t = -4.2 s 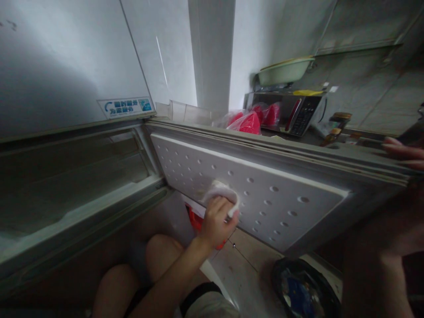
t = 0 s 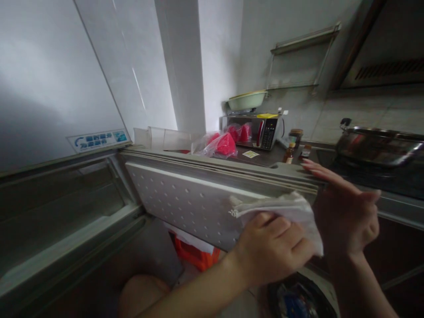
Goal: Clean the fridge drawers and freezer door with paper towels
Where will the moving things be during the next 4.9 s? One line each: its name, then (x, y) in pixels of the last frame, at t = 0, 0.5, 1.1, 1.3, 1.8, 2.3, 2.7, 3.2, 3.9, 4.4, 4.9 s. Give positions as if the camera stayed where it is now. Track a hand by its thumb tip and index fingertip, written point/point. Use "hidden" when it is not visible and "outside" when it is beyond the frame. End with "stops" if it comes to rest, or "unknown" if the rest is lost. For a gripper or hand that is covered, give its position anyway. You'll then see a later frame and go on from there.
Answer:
white paper towel: (288, 215) (271, 247) (246, 246) (221, 215) (250, 241) (225, 208) (232, 229) (215, 230) (201, 230) (204, 194) (195, 226)
left hand: (305, 241)/(298, 246) (278, 264)/(272, 265) (248, 261)/(243, 268) (236, 231)/(231, 242) (258, 258)/(254, 262) (238, 223)/(234, 230) (241, 244)/(238, 252) (222, 235)/(222, 244) (213, 240)/(216, 242) (214, 201)/(217, 209) (206, 236)/(209, 234)
right hand: (386, 189)/(314, 173) (374, 187)/(314, 171) (372, 191)/(316, 174) (374, 193)/(316, 177) (377, 196)/(318, 178) (375, 195)/(316, 175) (367, 195)/(318, 176) (365, 195)/(318, 175) (360, 196)/(319, 174) (355, 197)/(318, 174) (356, 199)/(319, 176)

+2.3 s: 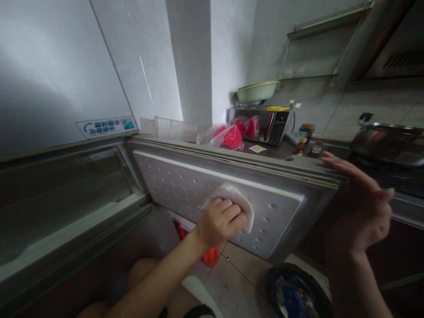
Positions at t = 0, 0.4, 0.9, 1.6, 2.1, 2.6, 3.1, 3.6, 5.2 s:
white paper towel: (232, 200) (237, 222) (220, 221) (206, 221) (211, 184) (200, 217) (201, 174) (192, 222) (183, 184)
left hand: (245, 215)/(240, 222) (246, 237)/(242, 244) (227, 226)/(227, 235) (217, 231)/(220, 233) (222, 192)/(224, 200) (210, 227)/(213, 225) (208, 177)/(211, 185) (195, 219)/(199, 219) (185, 183)/(188, 191)
right hand: (407, 193)/(337, 169) (397, 192)/(340, 170) (395, 192)/(340, 168) (389, 193)/(341, 168) (383, 193)/(340, 168) (384, 196)/(341, 169) (383, 193)/(341, 167) (381, 197)/(342, 167) unknown

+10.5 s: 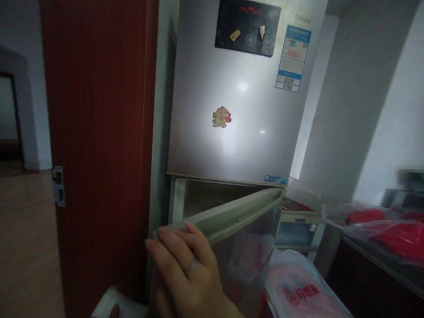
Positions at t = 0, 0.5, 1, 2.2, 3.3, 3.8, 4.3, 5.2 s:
white paper towel: hidden hidden (136, 315) (176, 272) (180, 197) (172, 196) (169, 194) (161, 192)
silver freezer door: (232, 256) (226, 226) (227, 217) stops
right hand: (151, 277)/(146, 242) (153, 204)/(150, 187) (183, 214)/(175, 200) (189, 303)/(178, 307) (189, 201)/(181, 194) (177, 208)/(171, 205) (176, 204)/(167, 201) (166, 201)/(156, 199)

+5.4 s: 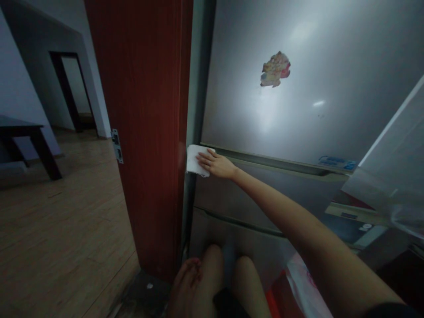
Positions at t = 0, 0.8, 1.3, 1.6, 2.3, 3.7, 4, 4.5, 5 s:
white paper towel: (197, 160) (196, 205) (201, 155) (197, 197) (205, 171) (208, 207) (217, 166) (210, 212) (225, 167)
left hand: (192, 267)/(193, 263) (190, 267)/(191, 264) (194, 268)/(195, 264) (192, 264)/(193, 258) (201, 152)/(208, 146) stops
right hand: (205, 168)/(198, 165) (202, 209)/(199, 208) (206, 167)/(201, 164) (202, 205)/(199, 201) (211, 181)/(206, 177) (213, 210)/(209, 207) (223, 174)/(218, 171) (215, 216)/(212, 213) (233, 173)/(226, 169)

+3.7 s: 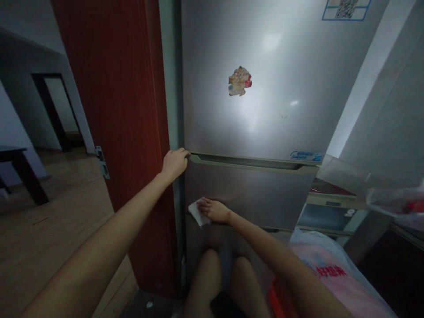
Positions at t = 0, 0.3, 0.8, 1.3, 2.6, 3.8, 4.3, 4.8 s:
white paper towel: (199, 212) (202, 172) (201, 217) (209, 171) (209, 195) (217, 206) (216, 186) (220, 218)
left hand: (185, 158)/(190, 155) (184, 157)/(190, 156) (184, 157)/(191, 156) (185, 159)/(192, 156) (186, 160)/(192, 156) (187, 164)/(192, 155) (195, 169)/(201, 157) (197, 167)/(203, 160)
right hand: (204, 215)/(200, 212) (208, 178)/(204, 176) (207, 220)/(203, 218) (217, 177)/(210, 174) (218, 199)/(212, 194) (223, 207)/(222, 207) (228, 192)/(221, 189) (225, 218)/(224, 218)

